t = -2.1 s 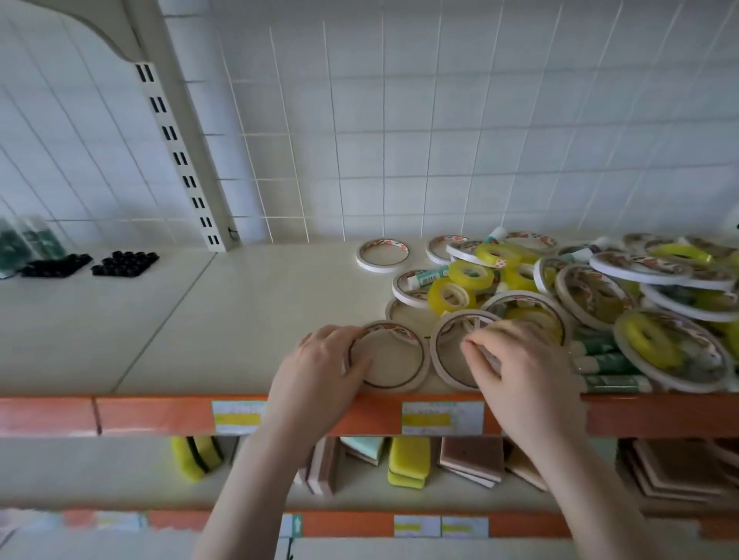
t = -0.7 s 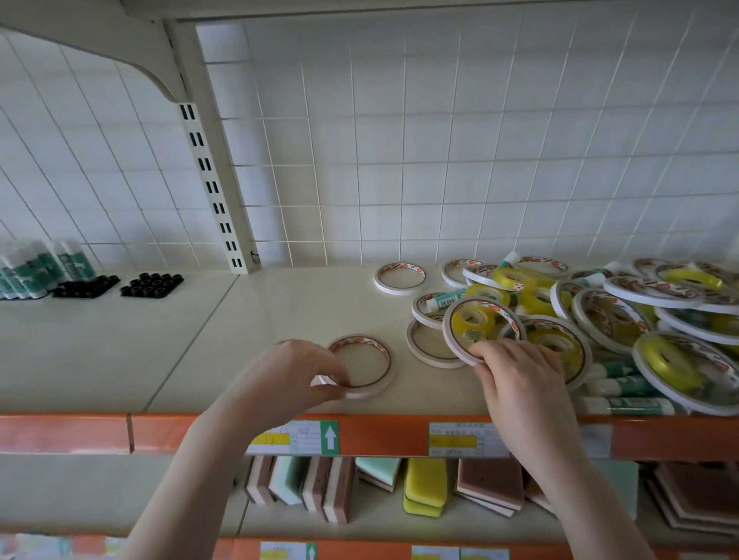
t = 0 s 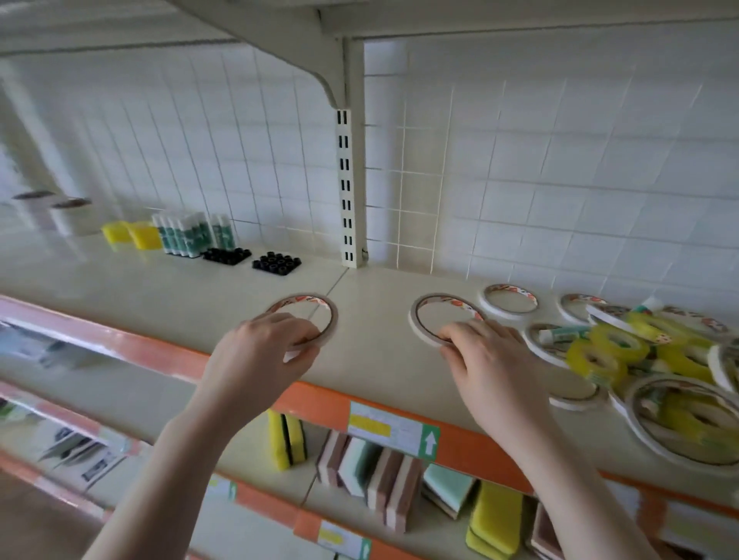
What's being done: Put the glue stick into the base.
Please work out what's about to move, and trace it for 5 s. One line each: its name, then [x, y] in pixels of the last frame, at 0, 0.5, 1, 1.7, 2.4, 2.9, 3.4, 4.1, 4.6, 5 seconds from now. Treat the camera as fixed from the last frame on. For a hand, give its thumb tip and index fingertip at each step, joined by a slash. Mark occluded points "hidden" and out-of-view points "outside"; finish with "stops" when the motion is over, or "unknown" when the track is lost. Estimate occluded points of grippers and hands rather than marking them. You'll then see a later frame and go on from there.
white double-sided tape roll: [300, 321] outside outside outside outside outside [15, 187] stops
white double-sided tape roll: [447, 320] [198, 270] [101, 208] [61, 191] [66, 199] stops
left hand: [315, 347]/[316, 349] [24, 301]/[31, 305] outside outside outside outside/[2, 196] [22, 195]/[25, 198] [31, 197]/[28, 200] [29, 200]/[37, 199] [25, 198]/[39, 188]
right hand: [448, 355]/[449, 345] [196, 304]/[189, 294] [95, 222]/[97, 221] [54, 195]/[57, 199] [60, 207]/[62, 205] [67, 210]/[65, 203] [66, 216]/[62, 218] [75, 236]/[76, 240] stops

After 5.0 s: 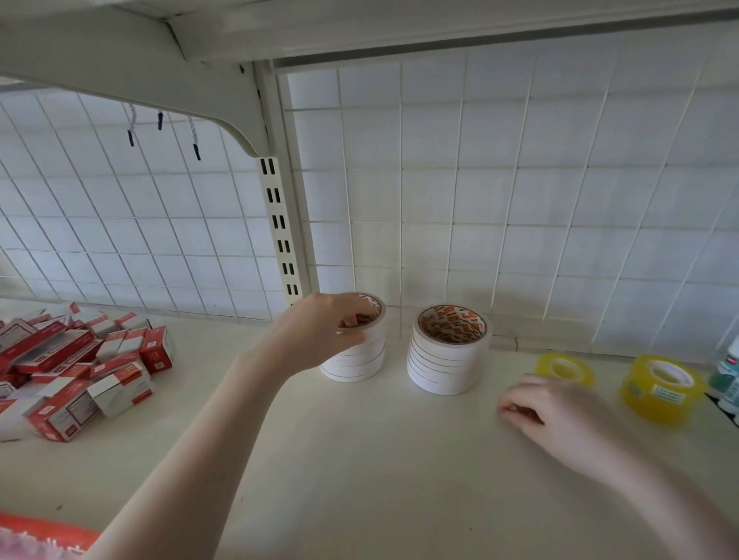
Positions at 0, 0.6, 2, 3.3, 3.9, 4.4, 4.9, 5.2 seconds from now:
left hand: [363, 332]/[378, 308] [357, 401]/[353, 372] outside outside outside outside outside outside
right hand: [499, 408]/[497, 415] [548, 432]/[547, 418] unknown

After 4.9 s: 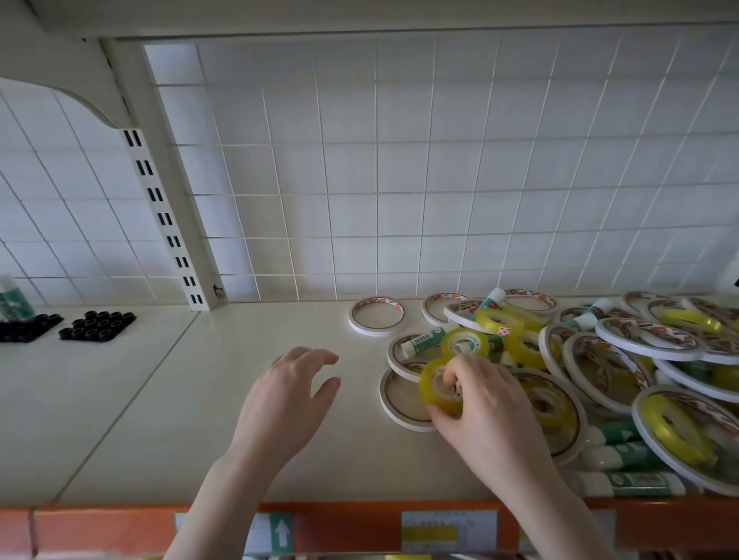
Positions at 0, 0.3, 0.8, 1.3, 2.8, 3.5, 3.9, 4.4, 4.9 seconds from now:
yellow tape roll with green label: [446, 386] [478, 388] [614, 385] [656, 381] outside outside outside outside outside
small yellow tape roll: [499, 322] [499, 322] [499, 322] [503, 318] outside outside outside outside outside
left hand: [336, 368]/[339, 347] [351, 348]/[352, 329] [497, 316]/[487, 292] [529, 320]/[509, 290] outside outside outside outside outside
right hand: [429, 419]/[448, 394] [457, 419]/[472, 365] [581, 395]/[608, 342] [624, 390]/[648, 342] outside outside outside outside outside

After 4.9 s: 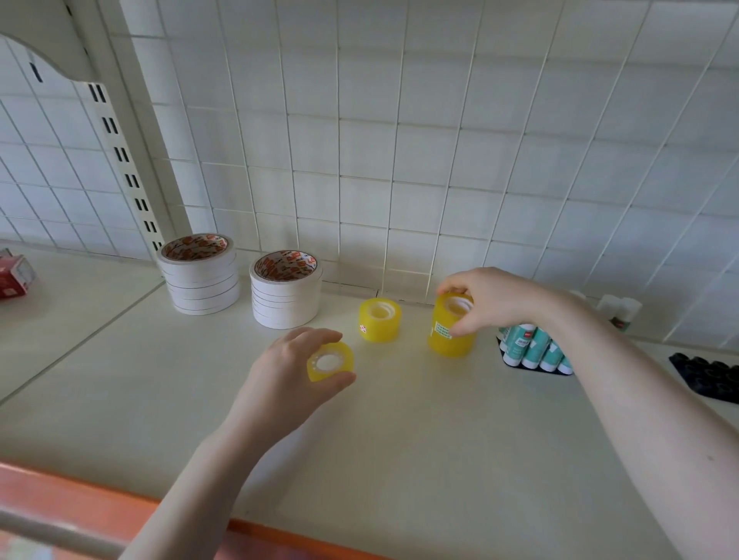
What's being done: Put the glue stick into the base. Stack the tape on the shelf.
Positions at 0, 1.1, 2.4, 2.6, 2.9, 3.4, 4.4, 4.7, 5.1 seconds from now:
small yellow tape roll: [330, 363] [378, 305] [382, 307] [380, 307] stops
left hand: [352, 374]/[343, 334] [395, 314]/[388, 277] [399, 323]/[384, 284] [393, 330]/[383, 286] [392, 331]/[384, 287] [385, 340]/[372, 287] [714, 551]/[684, 454] outside outside
right hand: [447, 329]/[431, 290] [460, 381]/[458, 369] [482, 393]/[480, 404] [478, 407]/[481, 406] [477, 408]/[481, 407] [481, 392]/[477, 392] outside unknown

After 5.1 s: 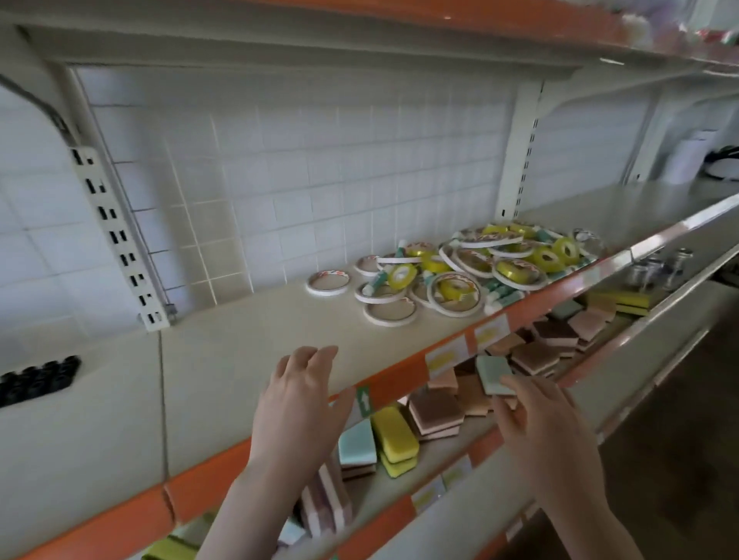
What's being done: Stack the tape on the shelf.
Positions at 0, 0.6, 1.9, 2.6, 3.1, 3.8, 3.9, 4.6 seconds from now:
white double-sided tape roll: [480, 240] [480, 240] [546, 219] [576, 223] [543, 222] [419, 262] [380, 282] outside
white double-sided tape roll: hidden [503, 239] [503, 239] [506, 239] [496, 231] [331, 313] [267, 353] outside
left hand: [351, 381]/[336, 335] [433, 265]/[417, 239] [484, 233]/[474, 214] [516, 236]/[512, 242] [515, 233]/[501, 243] [363, 326]/[354, 338] [303, 367]/[296, 380] outside
right hand: [495, 411]/[500, 388] [524, 263]/[526, 250] [551, 234]/[552, 231] [578, 236]/[579, 235] [548, 237]/[548, 233] [435, 273]/[426, 279] [398, 297]/[390, 303] outside

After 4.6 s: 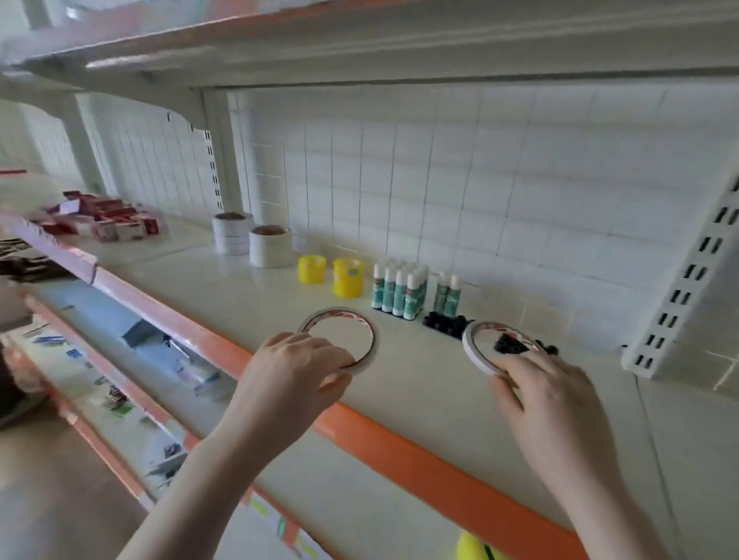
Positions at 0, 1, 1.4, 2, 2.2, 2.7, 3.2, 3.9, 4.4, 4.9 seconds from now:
white double-sided tape roll: [503, 350] [267, 215] [271, 228] stops
white double-sided tape roll: [338, 341] [187, 225] [192, 228] [189, 221] [186, 211] [225, 205] [232, 214] stops
left hand: [347, 376]/[346, 380] [175, 231]/[180, 242] [180, 234]/[184, 246] [178, 227]/[182, 237] [175, 217]/[182, 227] [219, 207]/[225, 211] [228, 219]/[231, 221] stops
right hand: [502, 387]/[505, 386] [256, 217]/[258, 224] [261, 232]/[263, 234] [260, 235]/[263, 237] [258, 230]/[262, 221] [252, 254]/[244, 249] [250, 279]/[242, 271] [247, 258]/[251, 266] stops

